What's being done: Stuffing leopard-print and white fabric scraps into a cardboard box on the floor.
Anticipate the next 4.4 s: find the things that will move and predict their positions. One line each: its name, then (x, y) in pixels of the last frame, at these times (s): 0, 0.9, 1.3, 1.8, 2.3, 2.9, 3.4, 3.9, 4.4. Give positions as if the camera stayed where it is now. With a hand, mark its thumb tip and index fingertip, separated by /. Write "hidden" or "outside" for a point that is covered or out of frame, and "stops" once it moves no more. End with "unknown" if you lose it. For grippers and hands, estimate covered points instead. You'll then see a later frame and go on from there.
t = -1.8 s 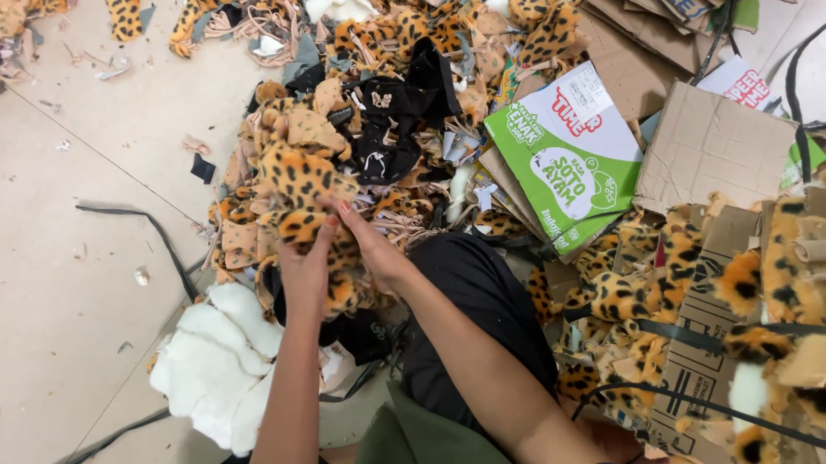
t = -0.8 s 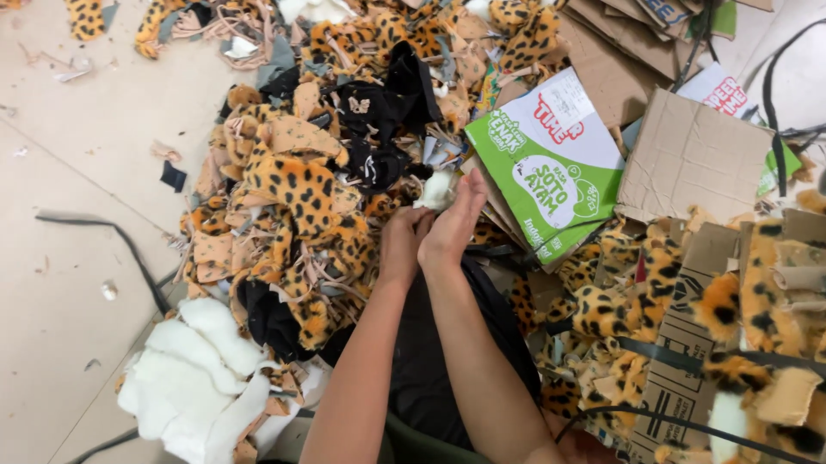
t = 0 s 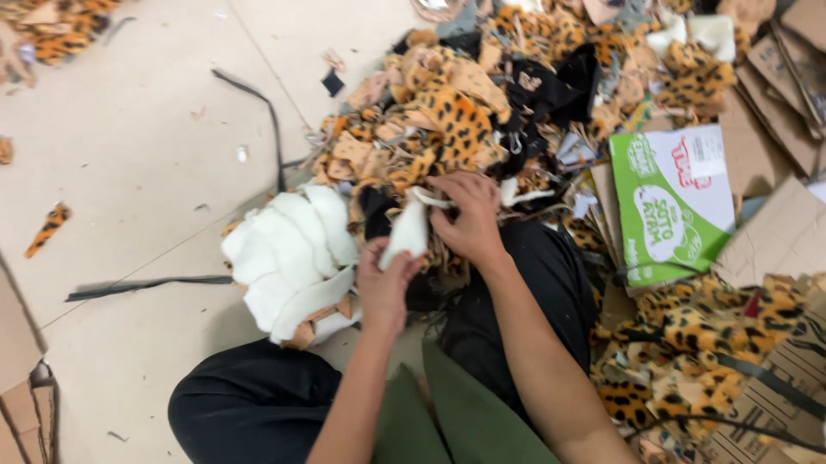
white fabric piece: (408, 232) (331, 280) (335, 277) (310, 298) (310, 313) stops
left hand: (410, 252)/(393, 243) (319, 296)/(306, 288) (315, 285)/(300, 278) (302, 322)/(295, 302) (280, 305)/(245, 276) (258, 259)/(256, 268) (252, 264)/(244, 266) (243, 259)/(222, 253) (239, 263)/(231, 250)
right hand: (434, 209)/(427, 180) (342, 281)/(344, 272) (349, 261)/(359, 244) (288, 286)/(277, 250) (279, 272)/(269, 235) (257, 277)/(243, 242) stops

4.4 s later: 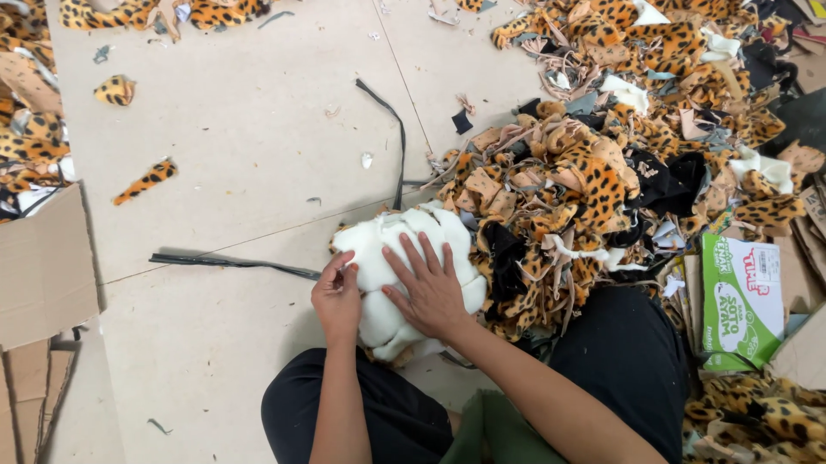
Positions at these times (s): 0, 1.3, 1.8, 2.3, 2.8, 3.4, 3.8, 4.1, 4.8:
cardboard sheet with yellow and green stripe: hidden hidden hidden hidden hidden (698, 282) (747, 295) (708, 197) (580, 231)
left hand: (352, 267)/(350, 253) (395, 279)/(388, 252) (365, 278)/(352, 262) (315, 292)/(314, 287) (499, 277)/(501, 273) (679, 260)/(677, 254) (717, 248)/(706, 247) (626, 197)/(620, 186) (520, 254)/(515, 245)
right hand: (382, 289)/(382, 249) (397, 287)/(408, 240) (424, 283)/(424, 241) (518, 276)/(514, 246) (632, 248)/(624, 239) (673, 302)/(663, 302) (696, 289)/(675, 276) (676, 280)/(650, 266) (624, 272)/(635, 252)

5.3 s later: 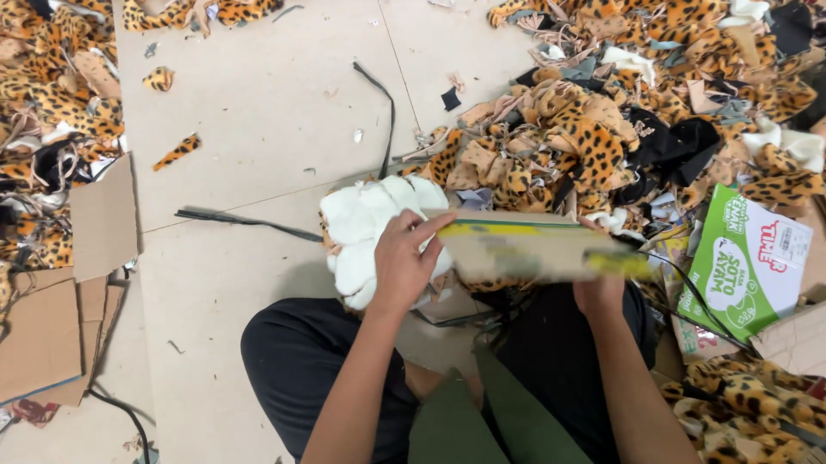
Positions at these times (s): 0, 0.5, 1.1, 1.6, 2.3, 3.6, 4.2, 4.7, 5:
cardboard sheet with yellow and green stripe: (529, 247) (443, 263) (390, 244) stops
long tapered leopard-print strip: hidden hidden hidden hidden hidden (518, 225) (521, 222) (485, 256) (463, 264)
left hand: (439, 241)/(453, 218) (385, 274)/(362, 245) (343, 249)/(328, 235) (334, 251)/(325, 239) (374, 249)/(373, 224) (397, 251)/(393, 231) (515, 218)/(498, 216) (468, 269)/(446, 246) (446, 289)/(431, 273)
right hand: (590, 241)/(582, 218) (512, 246)/(516, 228) (437, 230)/(453, 195) (352, 244)/(356, 208) (359, 259)/(356, 218) (467, 243)/(459, 229) (537, 219)/(530, 223) (496, 233)/(488, 218) (485, 226)/(479, 216)

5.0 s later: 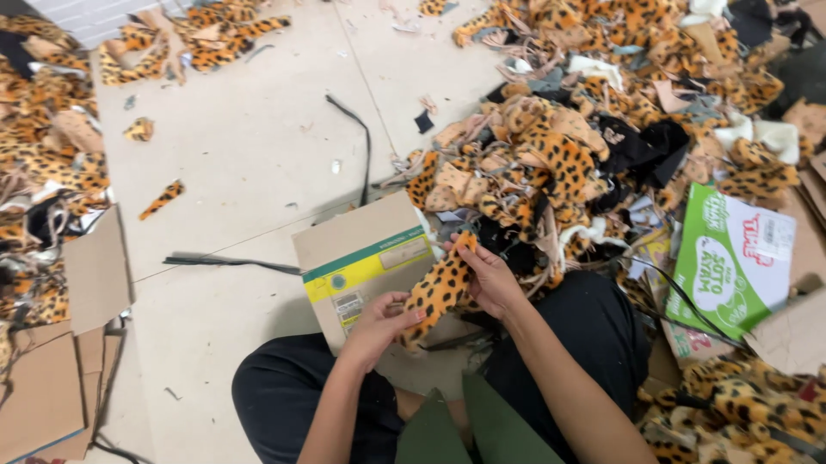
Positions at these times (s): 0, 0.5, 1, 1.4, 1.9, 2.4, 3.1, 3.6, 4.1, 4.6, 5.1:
long tapered leopard-print strip: (439, 289) (376, 288) (358, 277) (339, 231) (342, 229) (351, 227) stops
forked leopard-print scrap: hidden hidden hidden hidden hidden hidden hidden hidden (461, 218) (482, 244) (441, 307)
left hand: (425, 315)/(411, 298) (320, 309)/(324, 301) (326, 294)/(327, 291) (300, 243)/(295, 237) (295, 246)/(287, 243) (303, 240)/(297, 244) (339, 234)/(341, 225) (464, 229)/(475, 208) (465, 223)/(451, 194) (466, 264)/(478, 261) (427, 274)/(423, 244)
right hand: (458, 248)/(453, 238) (424, 266)/(422, 255) (399, 264)/(400, 261) (383, 211)/(383, 201) (390, 199)/(397, 191) (399, 203)/(406, 203) (429, 220)/(434, 208) (498, 233)/(500, 216) (501, 219)/(485, 229) (493, 221)/(471, 229) (438, 313)/(421, 317)

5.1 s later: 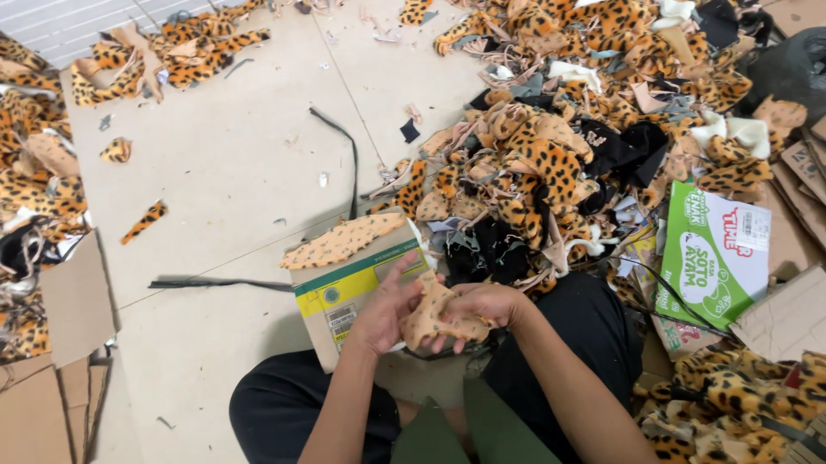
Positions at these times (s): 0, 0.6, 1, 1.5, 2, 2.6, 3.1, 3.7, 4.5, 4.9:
forked leopard-print scrap: (439, 313) (400, 279) (371, 279) (337, 275) (341, 274) (328, 281) stops
curved leopard-print scrap: hidden hidden hidden hidden hidden hidden hidden hidden (548, 193) (501, 214)
left hand: (423, 281)/(417, 251) (382, 296)/(381, 300) (341, 300)/(336, 293) (295, 283)/(289, 281) (318, 281)/(315, 281) (343, 281)/(337, 254) (345, 286)/(336, 259) (490, 239)/(496, 235) (546, 202)/(533, 206) (482, 218)/(473, 209)
right hand: (436, 320)/(419, 324) (397, 292)/(398, 274) (382, 266)/(401, 250) (358, 266)/(365, 249) (349, 288)/(361, 280) (344, 277)/(342, 250) (347, 285)/(344, 251) (549, 206)/(561, 189) (554, 202)/(556, 200) (482, 263)/(492, 240)

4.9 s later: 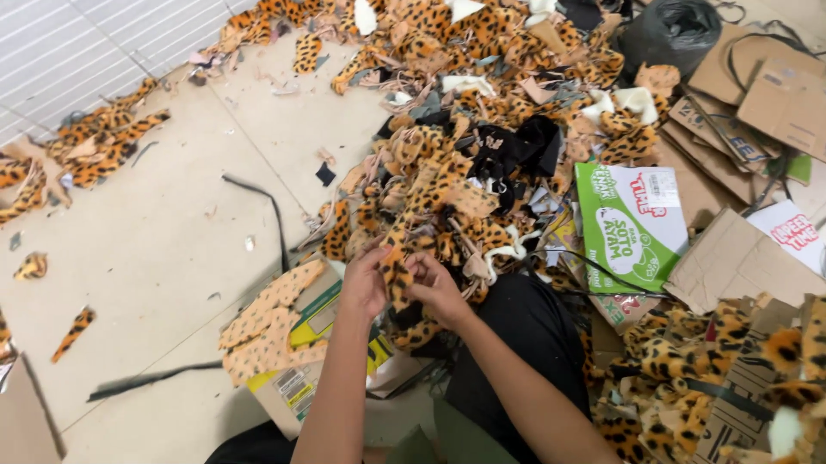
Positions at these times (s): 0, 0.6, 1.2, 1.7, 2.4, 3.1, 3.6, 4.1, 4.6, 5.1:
curved leopard-print scrap: (408, 238) (376, 305) (309, 334) (302, 336) (289, 344) (306, 318) (315, 309) (330, 309) (313, 302) (312, 292)
left hand: (389, 246)/(383, 239) (368, 338)/(345, 311) (272, 372)/(262, 369) (286, 384)/(257, 382) (254, 363)/(251, 349) (280, 343)/(272, 332) (280, 319)/(269, 309) (293, 292)/(300, 277) (282, 313)/(266, 298) (263, 303)/(260, 298)
right hand: (400, 290)/(404, 266) (398, 276)/(391, 266) (347, 325)/(343, 291) (339, 336)/(332, 321) (301, 350)/(283, 323) (343, 299)/(344, 293) (363, 313)/(372, 295) (370, 343)/(369, 330) (318, 297)/(330, 288) (324, 283)/(334, 280)

